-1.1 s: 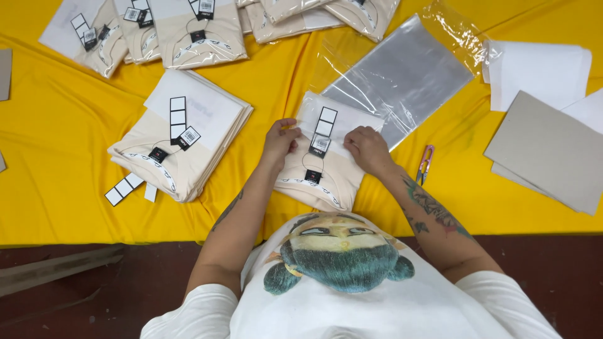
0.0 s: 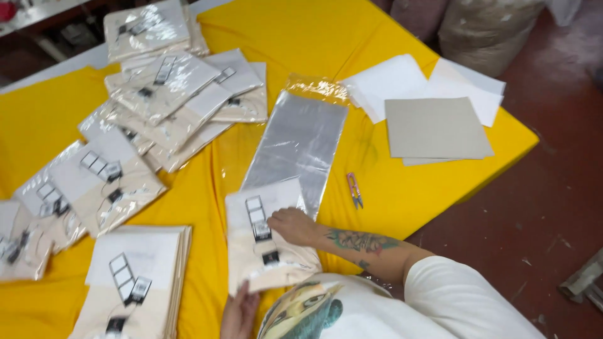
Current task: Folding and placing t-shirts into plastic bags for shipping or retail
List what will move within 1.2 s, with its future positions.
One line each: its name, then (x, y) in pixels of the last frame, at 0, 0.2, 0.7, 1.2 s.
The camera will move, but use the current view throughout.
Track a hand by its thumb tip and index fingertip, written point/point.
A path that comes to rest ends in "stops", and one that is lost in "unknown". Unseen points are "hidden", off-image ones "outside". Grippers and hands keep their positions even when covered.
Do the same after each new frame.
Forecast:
folded cream t-shirt in clear plastic bag: (269, 235) (256, 237) (256, 209) (257, 214)
left hand: (245, 287)/(241, 277) (245, 275)/(259, 259) (255, 252)/(259, 247) (234, 253)/(234, 250)
right hand: (277, 227)/(272, 227) (268, 224)/(261, 224) (238, 272)/(235, 267) (227, 296)/(229, 294)

